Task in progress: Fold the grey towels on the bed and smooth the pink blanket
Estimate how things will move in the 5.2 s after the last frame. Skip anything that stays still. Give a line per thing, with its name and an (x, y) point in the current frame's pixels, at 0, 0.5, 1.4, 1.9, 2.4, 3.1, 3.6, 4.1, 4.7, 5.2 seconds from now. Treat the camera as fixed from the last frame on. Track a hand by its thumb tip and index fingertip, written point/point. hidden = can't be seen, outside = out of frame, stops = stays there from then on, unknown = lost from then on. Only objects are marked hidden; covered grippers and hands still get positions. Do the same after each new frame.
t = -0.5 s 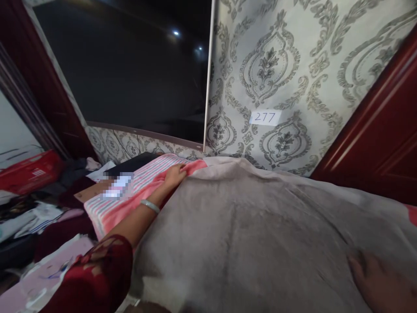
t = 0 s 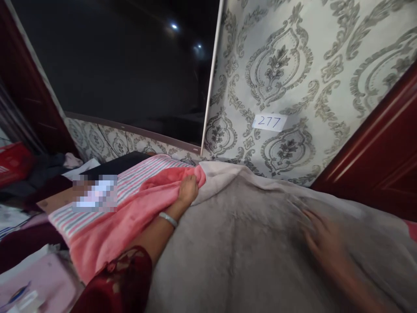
grey fleece towel: (267, 243) (242, 223) (246, 224) (252, 210) stops
pink fleece blanket: (134, 217) (131, 214) (152, 204) (173, 197) (169, 196) (187, 192) (185, 190) (185, 189) (191, 195) (192, 191)
left hand: (195, 182)/(197, 180) (193, 184)/(191, 178) (192, 181)/(195, 180) (160, 184)/(152, 188) (139, 181)/(137, 184) (187, 176)/(188, 174) (177, 163)/(176, 162) (174, 162)/(171, 156) (195, 167)/(194, 172) (188, 164)/(190, 162)
right hand: (303, 227)/(302, 207) (227, 173)/(227, 172) (217, 186)/(218, 177) (218, 185)/(218, 176) (218, 181)/(218, 176) (219, 183)/(218, 174) (218, 180)/(219, 174) (218, 180)/(218, 175) (215, 178)/(207, 174) (222, 183)/(221, 176)

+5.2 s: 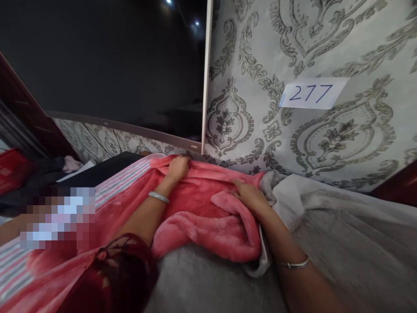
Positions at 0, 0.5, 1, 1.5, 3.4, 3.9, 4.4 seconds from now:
pink fleece blanket: (192, 204) (193, 200) (182, 199) (182, 203) (163, 216) (163, 212) (160, 209)
left hand: (186, 165)/(190, 161) (183, 166)/(183, 159) (163, 160)/(161, 155) (157, 160)/(156, 159) (20, 302)/(37, 286) outside (139, 254)/(148, 224)
right hand: (233, 191)/(231, 180) (232, 191)/(229, 183) (232, 190)/(228, 187) (232, 191)/(228, 188) (232, 195)/(230, 194) (232, 193)/(232, 193) (238, 195)/(226, 185)

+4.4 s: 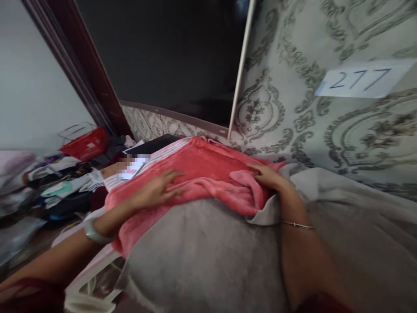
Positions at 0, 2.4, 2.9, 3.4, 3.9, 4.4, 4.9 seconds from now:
grey fleece towel: (267, 252) (267, 252) (267, 252) (267, 252) (267, 252) (267, 252) (282, 250)
pink fleece blanket: (192, 170) (211, 167) (203, 168) (195, 170) (184, 172) (177, 174) (191, 164)
left hand: (178, 191)/(184, 178) (209, 138)/(208, 137) (207, 144)/(205, 143) unknown
right hand: (255, 176)/(246, 167) (247, 172)/(244, 158) (246, 173)/(242, 163) (247, 173)/(242, 166) (246, 174)/(241, 169) (247, 172)/(241, 168) (275, 167)/(268, 162)

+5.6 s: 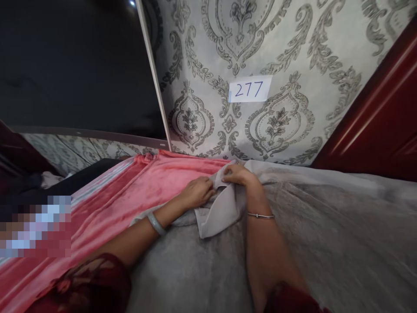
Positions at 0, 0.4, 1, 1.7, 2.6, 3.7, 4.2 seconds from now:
grey fleece towel: (267, 239) (276, 242) (280, 242) (275, 232) (282, 237) (267, 226) (258, 224)
left hand: (215, 193)/(213, 193) (219, 198)/(220, 198) (218, 193)/(216, 178) (204, 189)/(210, 180) (198, 160)/(198, 160) (185, 135)/(187, 137) (196, 174)/(193, 164)
right hand: (225, 181)/(224, 177) (221, 187)/(222, 179) (231, 150)/(230, 149) (218, 174)/(212, 172) (237, 166)/(231, 166) (213, 174)/(211, 159) (209, 179)/(210, 169)

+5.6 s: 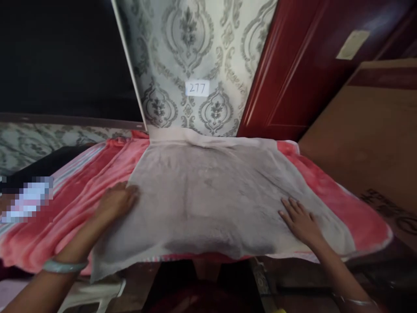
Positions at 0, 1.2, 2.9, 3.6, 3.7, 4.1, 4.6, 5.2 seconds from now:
grey fleece towel: (215, 196) (212, 174) (215, 177) (218, 180) (217, 180) (220, 167) stops
left hand: (149, 189)/(151, 181) (214, 155)/(211, 147) (227, 168)/(230, 159) (228, 166)/(230, 159) (235, 171)/(236, 162) (245, 184)/(247, 173) (249, 172)/(248, 164) (248, 172)/(247, 164)
right hand: (280, 210)/(280, 199) (255, 139)/(256, 141) (266, 145)/(266, 145) (279, 156)/(280, 160) (276, 160)/(281, 164) (287, 164)/(287, 166) (278, 147)/(277, 152) (285, 156)/(286, 159)

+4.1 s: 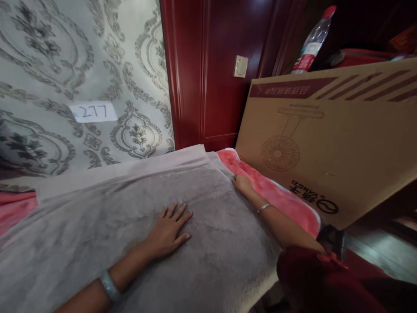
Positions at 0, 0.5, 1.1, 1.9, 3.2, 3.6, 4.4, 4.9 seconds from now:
pink fleece blanket: (277, 191) (277, 191) (277, 191) hidden (280, 205) (253, 198) (257, 226) (265, 224)
left hand: (189, 231)/(192, 210) (195, 208)/(193, 194) (194, 208)/(193, 194) (194, 205)/(192, 192) (226, 212)/(229, 214) (228, 216)/(228, 210) (232, 219)/(230, 216) (254, 208)/(257, 203)
right hand: (232, 180)/(233, 182) (221, 163)/(223, 167) (229, 170)/(232, 172) unknown

